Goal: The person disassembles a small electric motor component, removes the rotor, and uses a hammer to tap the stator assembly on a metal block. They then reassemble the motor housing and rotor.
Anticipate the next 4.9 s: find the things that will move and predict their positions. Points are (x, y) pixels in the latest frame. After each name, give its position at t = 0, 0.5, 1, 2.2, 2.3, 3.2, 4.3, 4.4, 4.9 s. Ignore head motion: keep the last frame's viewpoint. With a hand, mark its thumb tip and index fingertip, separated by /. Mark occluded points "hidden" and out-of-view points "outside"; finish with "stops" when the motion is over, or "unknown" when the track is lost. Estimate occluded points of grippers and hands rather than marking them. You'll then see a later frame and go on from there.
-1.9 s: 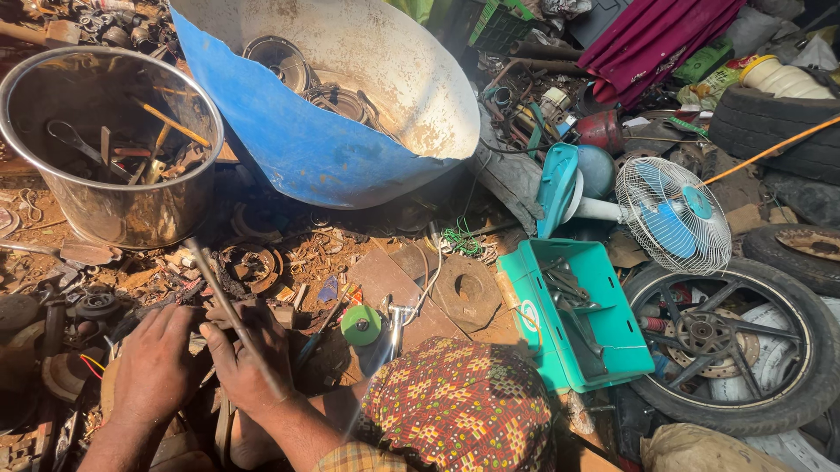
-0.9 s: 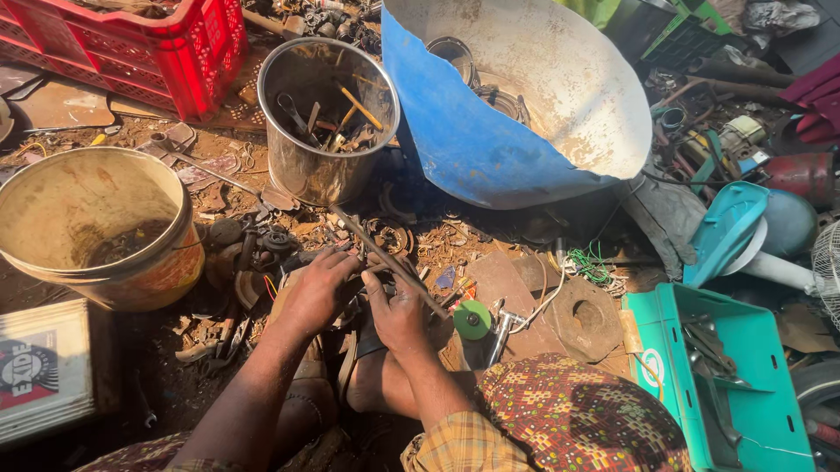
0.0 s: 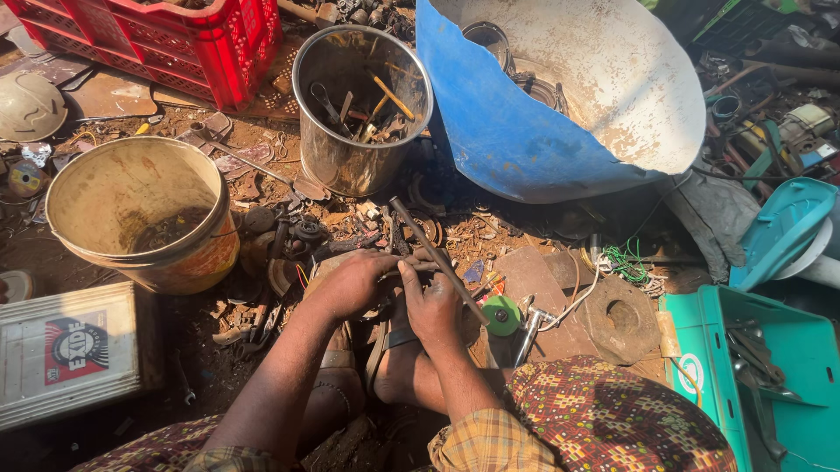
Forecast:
metal T-handle wrench: (438, 262) (444, 273) (456, 298) (421, 301) (455, 293) (439, 280) (444, 274) (444, 279) (519, 270)
small rusty electric motor assembly: (391, 282) (394, 266) (396, 310) (383, 295) (392, 293) (364, 298) (367, 300) stops
left hand: (387, 283)/(400, 257) (396, 285)/(400, 257) (396, 293)/(404, 277) (391, 292)/(394, 276) (386, 298)/(397, 266) (342, 262)/(321, 243) (358, 279)/(366, 274) (360, 281)/(369, 275) (359, 280)/(371, 267)
right hand: (401, 265)/(411, 259) (399, 260)/(410, 254) (409, 273)/(419, 269) (396, 286)/(423, 269) (406, 277)/(426, 270) (402, 279)/(403, 269) (411, 276)/(415, 276) (413, 281)/(416, 280) (470, 259)/(474, 263)

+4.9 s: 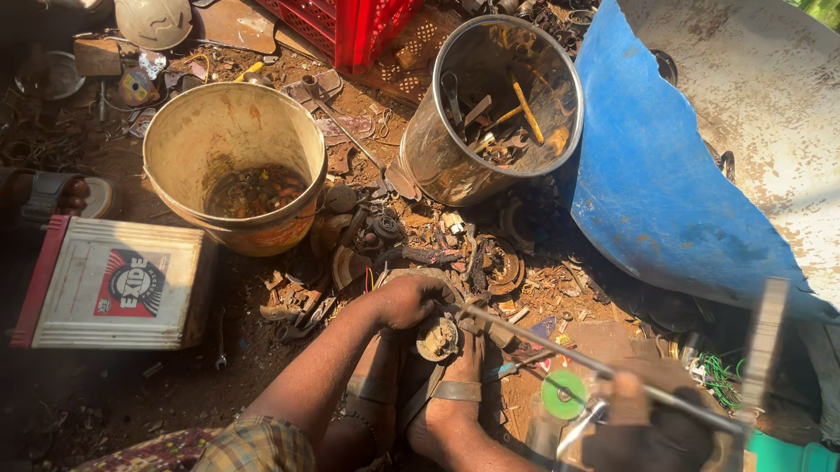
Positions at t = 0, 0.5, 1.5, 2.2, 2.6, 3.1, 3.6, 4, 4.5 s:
metal T-handle wrench: (669, 400) outside outside (717, 471) outside (619, 409) (531, 394) stops
small rusty electric motor assembly: (440, 333) (435, 328) (427, 322) (432, 314) (445, 297) (436, 301) (437, 305) (464, 337) (441, 328)
left hand: (433, 300)/(450, 291) (438, 305)/(448, 305) (450, 301)/(443, 282) (479, 275)/(475, 222) (446, 321)/(448, 301) (430, 326)/(433, 281) (422, 305)/(423, 267) (458, 363)/(482, 330) (393, 290)/(401, 269)
right hand: (605, 357)/(604, 359) (829, 467)/outside (706, 462)/(687, 465) (675, 451)/(665, 451) (714, 448)/(698, 439) (585, 393)/(571, 391) (500, 381)/(497, 375) (503, 377)/(503, 377) (497, 383)/(497, 377)

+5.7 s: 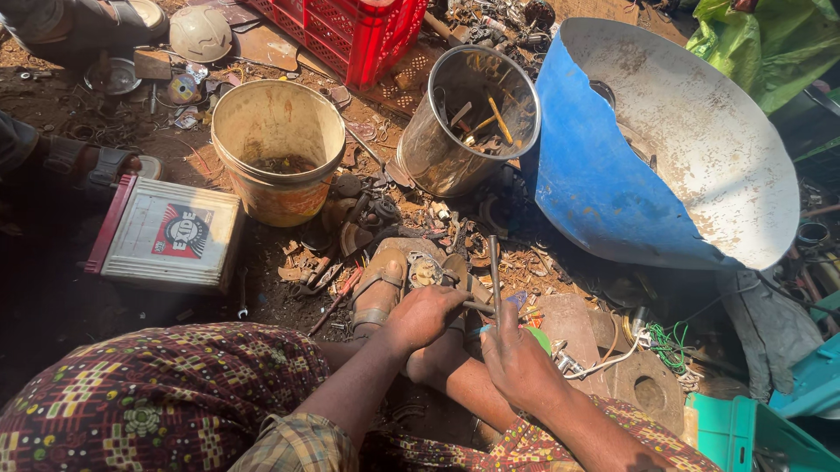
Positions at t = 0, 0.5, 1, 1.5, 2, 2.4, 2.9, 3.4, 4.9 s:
metal T-handle wrench: (488, 309) (495, 292) (469, 341) (493, 326) (467, 307) (525, 356) (514, 345) (494, 298) (473, 306)
left hand: (451, 313)/(466, 297) (453, 312)/(463, 301) (459, 329)/(481, 301) (466, 331)/(478, 302) (446, 315)/(456, 297) (481, 353)/(508, 326) (476, 338)/(498, 315) (479, 329)/(481, 297) (459, 317)/(464, 296)
right hand: (485, 338)/(501, 309) (465, 313)/(483, 311) (504, 331)/(484, 327) (526, 299)/(536, 317) (496, 378)/(510, 361) (519, 353)/(524, 355) (503, 339)/(511, 344) (478, 321)/(491, 313) (472, 399)/(479, 380)

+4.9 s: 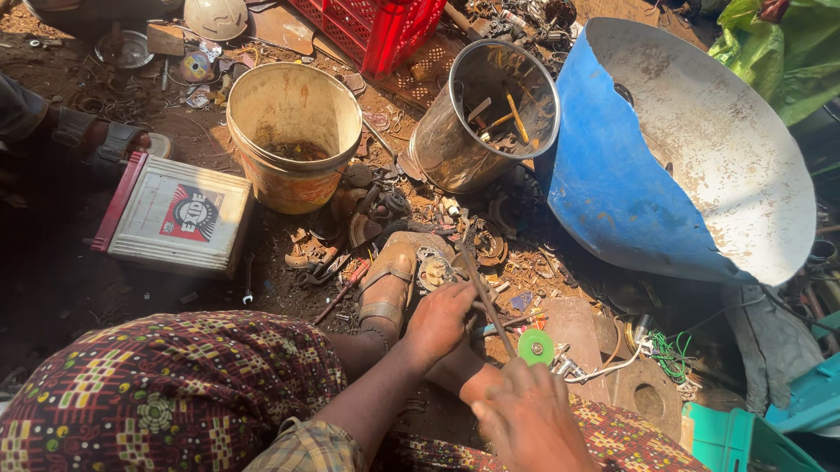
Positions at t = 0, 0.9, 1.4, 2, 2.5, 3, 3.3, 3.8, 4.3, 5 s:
metal T-handle wrench: (488, 308) (508, 325) (484, 311) (498, 318) (515, 319) (501, 308) (509, 323) (502, 323) (487, 330) (502, 336)
left hand: (472, 318)/(478, 297) (494, 328)/(494, 309) (485, 327)/(493, 309) (489, 327)/(493, 312) (495, 330)/(504, 295) (477, 306)/(483, 298) (476, 328)/(495, 307) (489, 329)/(497, 310) (478, 331)/(485, 302) (487, 336)/(506, 306)
right hand: (484, 402)/(491, 383) (500, 337)/(513, 308) (477, 350)/(493, 314) (500, 377)/(509, 369) (545, 370)/(541, 363) (540, 357)/(534, 352) (445, 330)/(449, 316) (436, 321)/(446, 306) (439, 318)/(452, 299) (458, 317)/(459, 300)

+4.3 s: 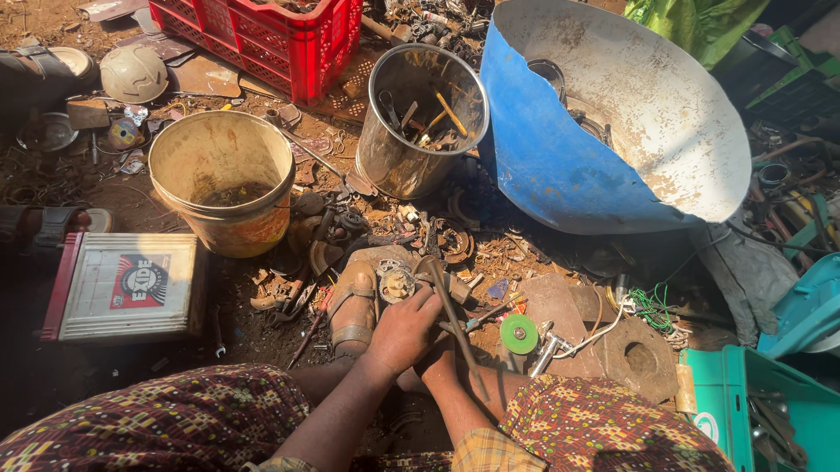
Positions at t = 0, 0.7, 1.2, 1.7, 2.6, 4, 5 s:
metal T-handle wrench: (457, 326) (472, 330) (467, 328) (465, 325) (478, 324) (319, 216) (333, 220)
left hand: (441, 331)/(442, 301) (449, 335)/(461, 301) (452, 331)/(438, 303) (434, 326)/(436, 307) (443, 337)/(465, 308) (337, 198)/(350, 213) (352, 207)/(363, 212)
right hand: (413, 324)/(422, 303) (433, 318)/(430, 301) (420, 326)/(427, 308) (412, 322)/(414, 311) (420, 324)/(426, 300) (415, 311)/(421, 316) (413, 310)/(411, 313)

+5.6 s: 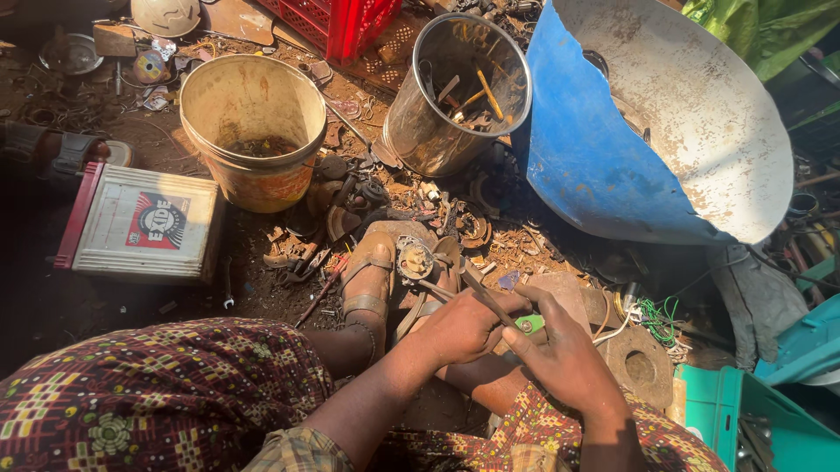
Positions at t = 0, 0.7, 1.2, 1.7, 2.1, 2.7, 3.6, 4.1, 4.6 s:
metal T-handle wrench: (492, 304) (512, 311) (507, 320) (471, 303) (497, 310) (501, 324) (470, 320) (504, 338) (496, 337)
left hand: (506, 326)/(528, 304) (514, 337)/(523, 319) (502, 323)/(500, 304) (477, 322)/(476, 284) (470, 314)/(483, 285) (464, 323)/(482, 299) (480, 328)/(491, 305) (473, 327)/(495, 305) (480, 328)/(494, 305)
right hand: (509, 330)/(521, 290) (509, 328)/(514, 305) (505, 318)/(509, 303) (482, 325)/(471, 296) (530, 308)/(533, 266) (519, 281)/(541, 274) (464, 344)/(467, 313) (508, 300)/(515, 282) (493, 326)/(497, 305)

